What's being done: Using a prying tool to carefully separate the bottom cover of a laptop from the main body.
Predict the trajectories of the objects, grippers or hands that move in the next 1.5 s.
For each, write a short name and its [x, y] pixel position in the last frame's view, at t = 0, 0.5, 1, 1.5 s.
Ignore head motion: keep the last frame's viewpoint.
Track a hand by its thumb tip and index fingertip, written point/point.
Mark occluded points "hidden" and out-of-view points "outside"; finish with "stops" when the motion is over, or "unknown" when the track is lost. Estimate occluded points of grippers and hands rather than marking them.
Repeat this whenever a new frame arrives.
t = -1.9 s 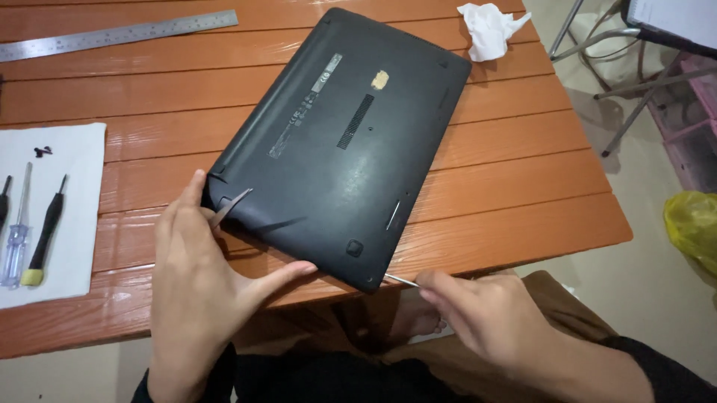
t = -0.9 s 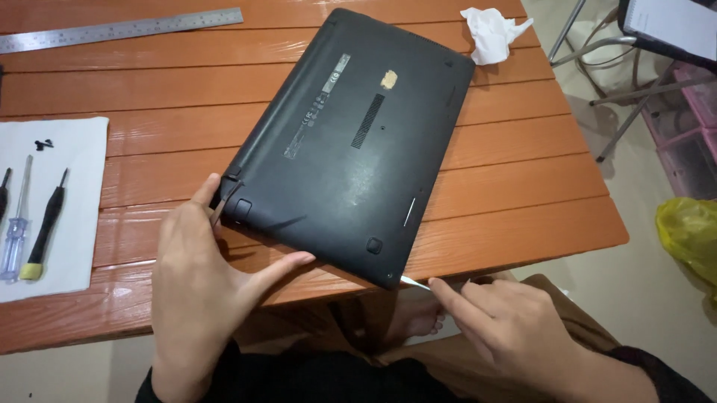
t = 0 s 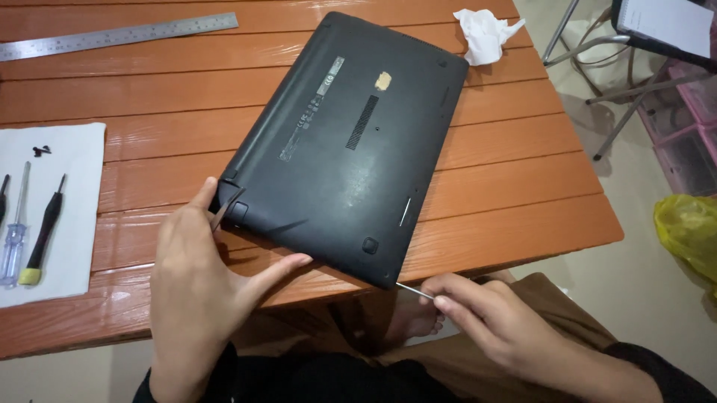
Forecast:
metal tweezers: [221, 212] [222, 218] [228, 230] [243, 248]
left hand: [305, 261]/[216, 202] [300, 255]/[218, 207] [291, 255]/[229, 220] [287, 253]/[242, 242]
right hand: [441, 302]/[428, 306] [476, 320]/[432, 291] [475, 320]/[437, 288] [484, 322]/[443, 281]

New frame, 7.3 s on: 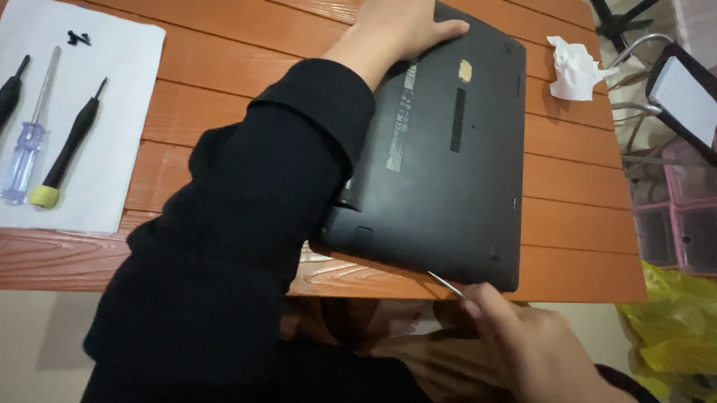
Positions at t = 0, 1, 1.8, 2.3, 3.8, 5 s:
black laptop: [435, 146] [440, 148] [458, 150] [455, 147] [462, 149] [453, 144]
metal prying tool: [453, 289] [444, 287] [432, 290] [438, 288] [416, 288] [434, 288]
left hand: [466, 27]/[431, 5] [469, 26]/[432, 7] [472, 25]/[435, 4] [471, 25]/outside [471, 23]/outside [471, 25]/[429, 15]
right hand: [477, 324]/[469, 305] [475, 320]/[463, 307] [469, 314]/[455, 294] [468, 330]/[458, 290] [454, 304]/[441, 293] [472, 311]/[457, 291]

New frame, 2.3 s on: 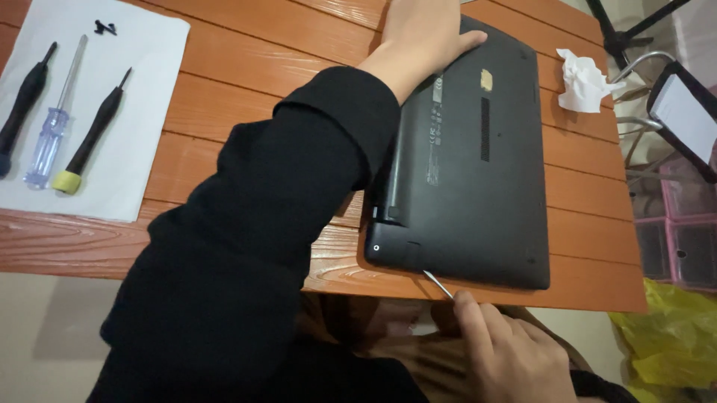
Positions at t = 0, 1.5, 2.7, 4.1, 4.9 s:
black laptop: [463, 154] [470, 157] [461, 151] [452, 147] [427, 149]
metal prying tool: [446, 292] [426, 291] [442, 292] [465, 290] [480, 312]
left hand: [485, 36]/[450, 10] [485, 34]/outside [485, 36]/[444, 25] [479, 34]/[446, 15] [478, 44]/[445, 12]
right hand: [475, 334]/[466, 295] [464, 308]/[451, 296] [480, 316]/[465, 296] [497, 321]/[488, 294] [473, 379]/[488, 327]

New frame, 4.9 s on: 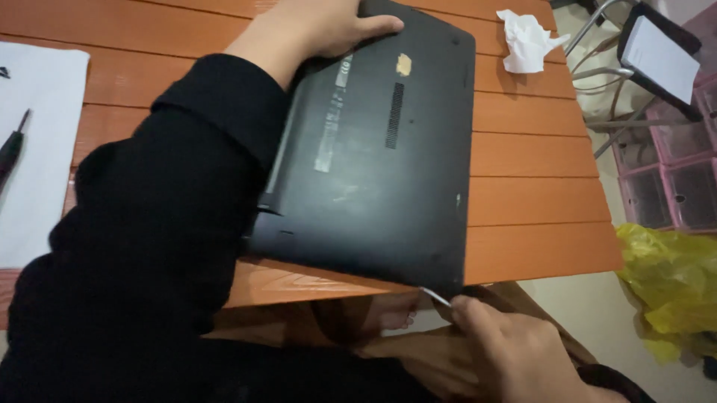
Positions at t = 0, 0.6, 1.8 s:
metal prying tool: [441, 300] [447, 310] [395, 289]
left hand: [399, 24]/outside [404, 30]/[363, 17] [431, 238]/[422, 145]
right hand: [440, 370]/[450, 315] [457, 312]/[460, 337] [425, 299]/[419, 294]

